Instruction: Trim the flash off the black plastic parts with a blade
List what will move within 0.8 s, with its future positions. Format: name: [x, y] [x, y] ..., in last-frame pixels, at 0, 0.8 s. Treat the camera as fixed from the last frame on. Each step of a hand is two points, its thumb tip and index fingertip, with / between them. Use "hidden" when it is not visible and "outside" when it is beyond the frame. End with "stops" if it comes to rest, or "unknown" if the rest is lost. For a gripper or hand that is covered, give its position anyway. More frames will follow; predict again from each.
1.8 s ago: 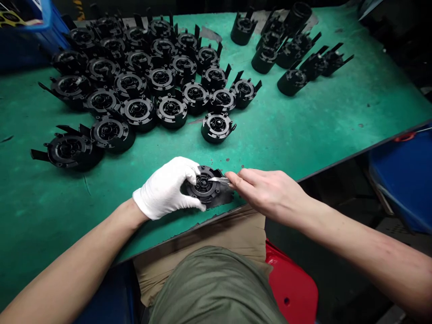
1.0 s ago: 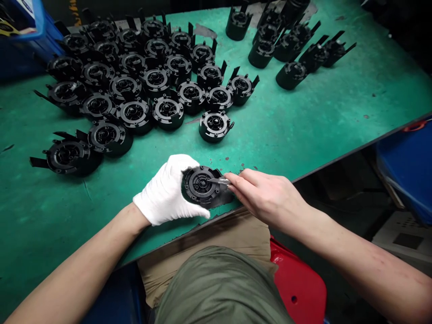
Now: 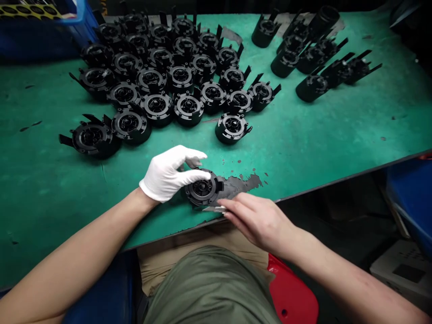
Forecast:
metal trimming blade: [217, 209] [225, 180]
left hand: [210, 177]/[203, 157] [216, 225]/[220, 176]
right hand: [230, 213]/[223, 203] [236, 176]/[228, 173]

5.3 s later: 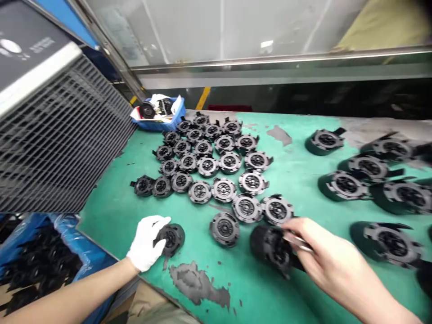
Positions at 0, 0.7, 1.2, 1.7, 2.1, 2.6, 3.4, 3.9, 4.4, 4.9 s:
black round plastic part with tabs: [171, 239] [175, 237] [185, 254] [181, 261] [179, 260] [182, 260] [177, 259] [188, 262] [183, 269] [182, 266]
metal trimming blade: [297, 242] [154, 158] [199, 278] [193, 279] [195, 286] [205, 280] [189, 281] [197, 298] [206, 302] [202, 285]
black round plastic part with tabs: [271, 248] [148, 168] stops
left hand: [164, 237]/[167, 220] [169, 227]/[176, 217] [177, 277]/[197, 235] [171, 291]/[197, 247] [171, 284]/[194, 244] [178, 269]/[196, 243] [167, 293]/[195, 238] [169, 292]/[186, 255] [167, 294]/[182, 256] [172, 296]/[196, 262]
right hand: [269, 232]/[261, 226] [145, 161]/[152, 152] [197, 295]/[201, 277] [194, 297]/[195, 288] [196, 300]/[195, 289] [208, 297]/[207, 280] [192, 292]/[186, 278] [204, 315]/[199, 292] [209, 313]/[207, 290] [210, 313]/[206, 281]

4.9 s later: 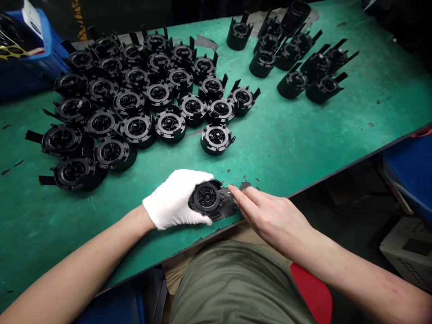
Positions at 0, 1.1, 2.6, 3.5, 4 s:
metal trimming blade: [232, 194] [225, 186] [227, 191] [236, 192] [225, 200]
left hand: [217, 225]/[216, 182] [219, 224]/[216, 186] [215, 218]/[215, 190] [214, 217]/[207, 164] [215, 217]/[213, 167]
right hand: [250, 202]/[233, 188] [243, 179]/[226, 178] [250, 190]/[230, 185] [247, 196]/[235, 187] [234, 206]/[229, 192]

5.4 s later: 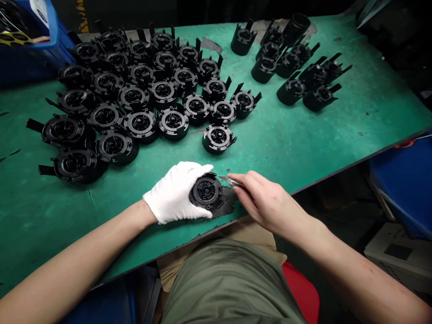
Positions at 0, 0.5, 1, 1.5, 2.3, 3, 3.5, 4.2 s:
metal trimming blade: [229, 181] [225, 198] [221, 195] [217, 190] [227, 197] [223, 194] [229, 202] [224, 196]
left hand: [210, 217]/[211, 168] [207, 209]/[213, 168] [208, 207]/[214, 168] [208, 206]/[215, 169] [209, 209]/[214, 175] [209, 212]/[212, 175] [209, 211]/[214, 177] [211, 209]/[214, 178]
right hand: [236, 192]/[228, 179] [226, 205]/[224, 196] [226, 205]/[222, 198] [229, 204]/[221, 197] [245, 206]/[229, 191] [240, 206]/[228, 191] [233, 210]/[228, 195] [230, 200]/[226, 186]

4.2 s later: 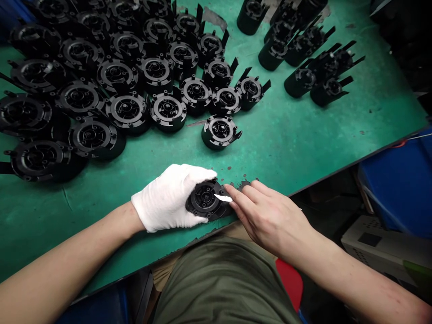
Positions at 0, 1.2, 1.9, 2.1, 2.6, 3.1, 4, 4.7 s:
black round plastic part with tabs: [206, 199] [212, 200] [213, 202] [212, 201] [211, 200] [201, 183] [202, 189] [203, 190]
metal trimming blade: [225, 198] [227, 192] [232, 198] [232, 198] [231, 198] [247, 176] [219, 194] [220, 191]
left hand: [211, 212]/[215, 178] [209, 210]/[215, 183] [213, 226]/[224, 186] [215, 223]/[218, 177] [213, 214]/[217, 179] [212, 200]/[203, 163] [216, 211]/[198, 178] [218, 201]/[205, 182]
right hand: [231, 203]/[227, 186] [234, 197]/[228, 181] [242, 205]/[231, 188] [241, 205]/[232, 186] [242, 207]/[233, 188] [253, 189]/[240, 172] [236, 206]/[225, 189] [244, 204]/[228, 187]

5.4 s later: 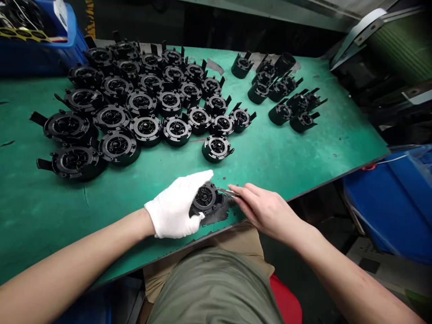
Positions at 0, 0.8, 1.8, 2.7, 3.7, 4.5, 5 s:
metal trimming blade: [228, 193] [226, 204] [224, 200] [224, 202] [239, 196] [222, 201] [221, 202]
left hand: [196, 210]/[213, 174] [215, 216]/[206, 192] [211, 220]/[204, 191] [209, 218]/[206, 188] [195, 211]/[214, 177] [208, 222]/[218, 181] [210, 219]/[216, 183]
right hand: [238, 200]/[230, 188] [233, 213]/[231, 196] [252, 211]/[230, 195] [242, 212]/[227, 193] [252, 206]/[240, 189] [243, 202]/[225, 194] [242, 201]/[225, 195]

